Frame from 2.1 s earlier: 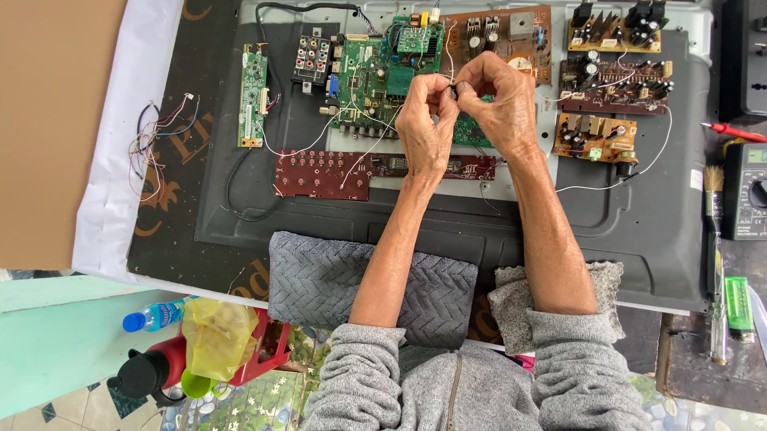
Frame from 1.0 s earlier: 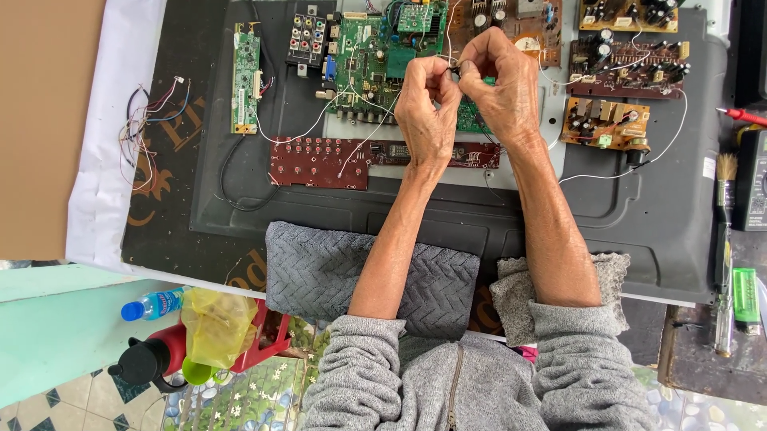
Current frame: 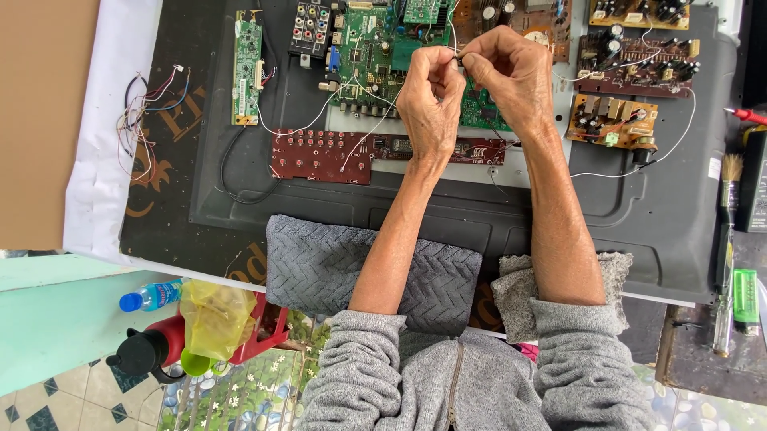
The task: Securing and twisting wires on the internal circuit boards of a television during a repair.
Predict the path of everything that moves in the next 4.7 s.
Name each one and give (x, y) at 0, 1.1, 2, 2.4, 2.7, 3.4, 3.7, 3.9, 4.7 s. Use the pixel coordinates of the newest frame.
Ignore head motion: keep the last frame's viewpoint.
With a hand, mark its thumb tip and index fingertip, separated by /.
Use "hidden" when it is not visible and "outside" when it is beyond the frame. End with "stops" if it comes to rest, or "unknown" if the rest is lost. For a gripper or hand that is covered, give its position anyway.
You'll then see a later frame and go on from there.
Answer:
right hand: (469, 54)/(467, 60) (477, 68)/(474, 68) (477, 74)/(471, 71) (475, 73)/(470, 71) (474, 72)/(469, 72) (471, 71)/(465, 71) (475, 64)/(472, 64) (477, 59)/(475, 63) (477, 48)/(469, 50)

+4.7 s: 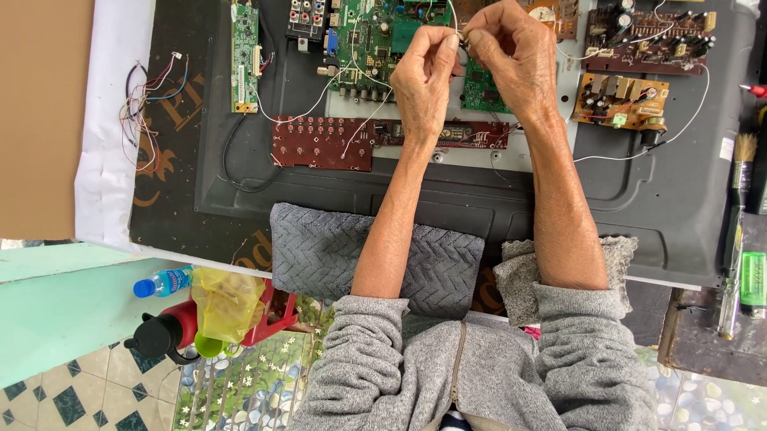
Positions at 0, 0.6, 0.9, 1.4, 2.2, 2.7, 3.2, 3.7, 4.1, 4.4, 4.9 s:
thin white wires with black tape splice: (463, 42) (468, 34) (472, 33) (475, 29) (472, 37) (468, 41) (468, 40) (472, 37) (483, 33) (469, 36) (465, 36)
left hand: (454, 41)/(461, 42) (469, 44)/(470, 45) (460, 43)/(468, 38) (467, 44)/(471, 47) (462, 46)/(469, 51) (458, 56)/(463, 62) (462, 50)/(468, 48) (465, 42)/(469, 36) stops
right hand: (477, 28)/(469, 31) (472, 27)/(474, 34) (478, 22)/(479, 32) (475, 25)/(476, 36) (469, 33)/(472, 35) (473, 32)/(473, 37) (483, 25)/(482, 29) (484, 18)/(474, 28) (468, 42)/(470, 46) stops

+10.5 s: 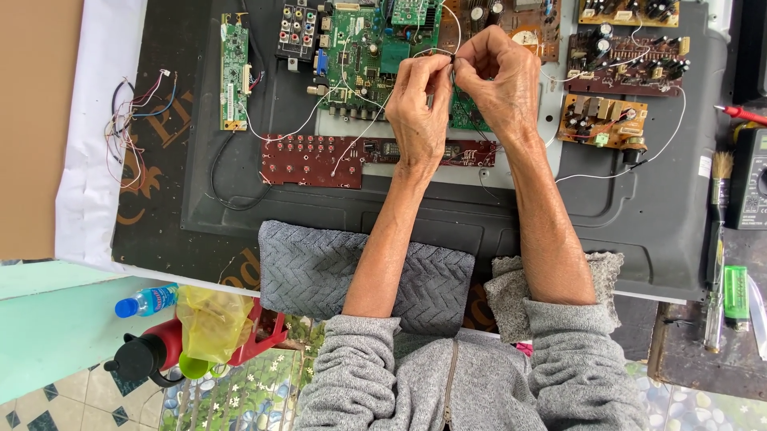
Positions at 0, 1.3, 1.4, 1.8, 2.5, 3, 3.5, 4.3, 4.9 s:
left hand: (447, 67)/(448, 62) (444, 74)/(450, 71) (444, 74)/(450, 70) (444, 75)/(452, 70) (441, 81)/(445, 79) (446, 67)/(449, 60) (448, 71)/(451, 66) (459, 68)/(454, 61) (455, 83)/(454, 86)
right hand: (461, 63)/(463, 67) (468, 67)/(463, 68) (468, 69)/(463, 69) (471, 69)/(463, 68) (464, 72)/(462, 73) (460, 62)/(460, 66) (467, 67)/(467, 70) (458, 51)/(461, 58) (473, 45)/(466, 50)

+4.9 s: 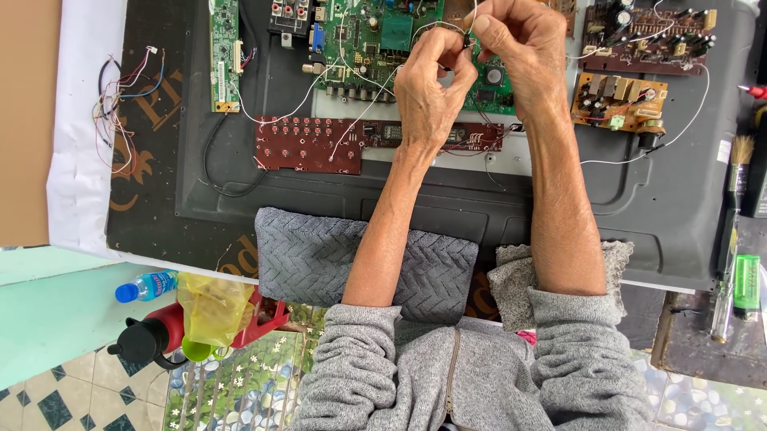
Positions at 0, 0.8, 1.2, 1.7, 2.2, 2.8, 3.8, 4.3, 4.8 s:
thin white wires with black tape splice: (467, 40) (481, 42) (482, 43) (482, 44) (483, 45) (485, 46) (470, 39) (466, 39) (461, 33)
left hand: (461, 60)/(460, 63) (463, 74)/(468, 73) (463, 76)/(467, 77) (464, 78)/(468, 79) (465, 80)/(469, 81) (485, 88)/(489, 89) (457, 54)/(465, 53) (447, 42)/(451, 54) (466, 47)/(469, 50)
right hand: (481, 16)/(473, 23) (487, 13)/(487, 24) (488, 13)/(485, 23) (487, 14)/(485, 23) (489, 14)/(487, 24) (509, 11)/(529, 1) (475, 21)/(476, 32) (472, 18)/(471, 31) (465, 24)/(465, 34)

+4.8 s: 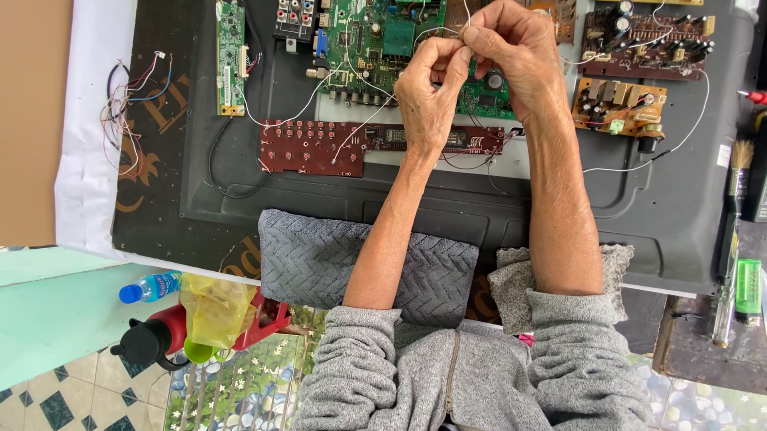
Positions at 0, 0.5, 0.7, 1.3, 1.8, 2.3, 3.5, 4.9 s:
thin white wires with black tape splice: (463, 38) (470, 47) (470, 48) (456, 36) (449, 47) (461, 34) (457, 39) (453, 40)
left hand: (467, 52)/(471, 55) (468, 64)/(465, 77) (466, 69)/(465, 79) (444, 48)/(447, 34) (444, 51)/(457, 23) (452, 49)/(452, 43) stops
right hand: (467, 29)/(466, 39) (473, 33)/(474, 36) (473, 32)/(474, 36) (460, 40)/(462, 41) (455, 45)/(448, 48) (479, 18)/(470, 10) (466, 30)/(460, 33) (454, 38)/(454, 37)

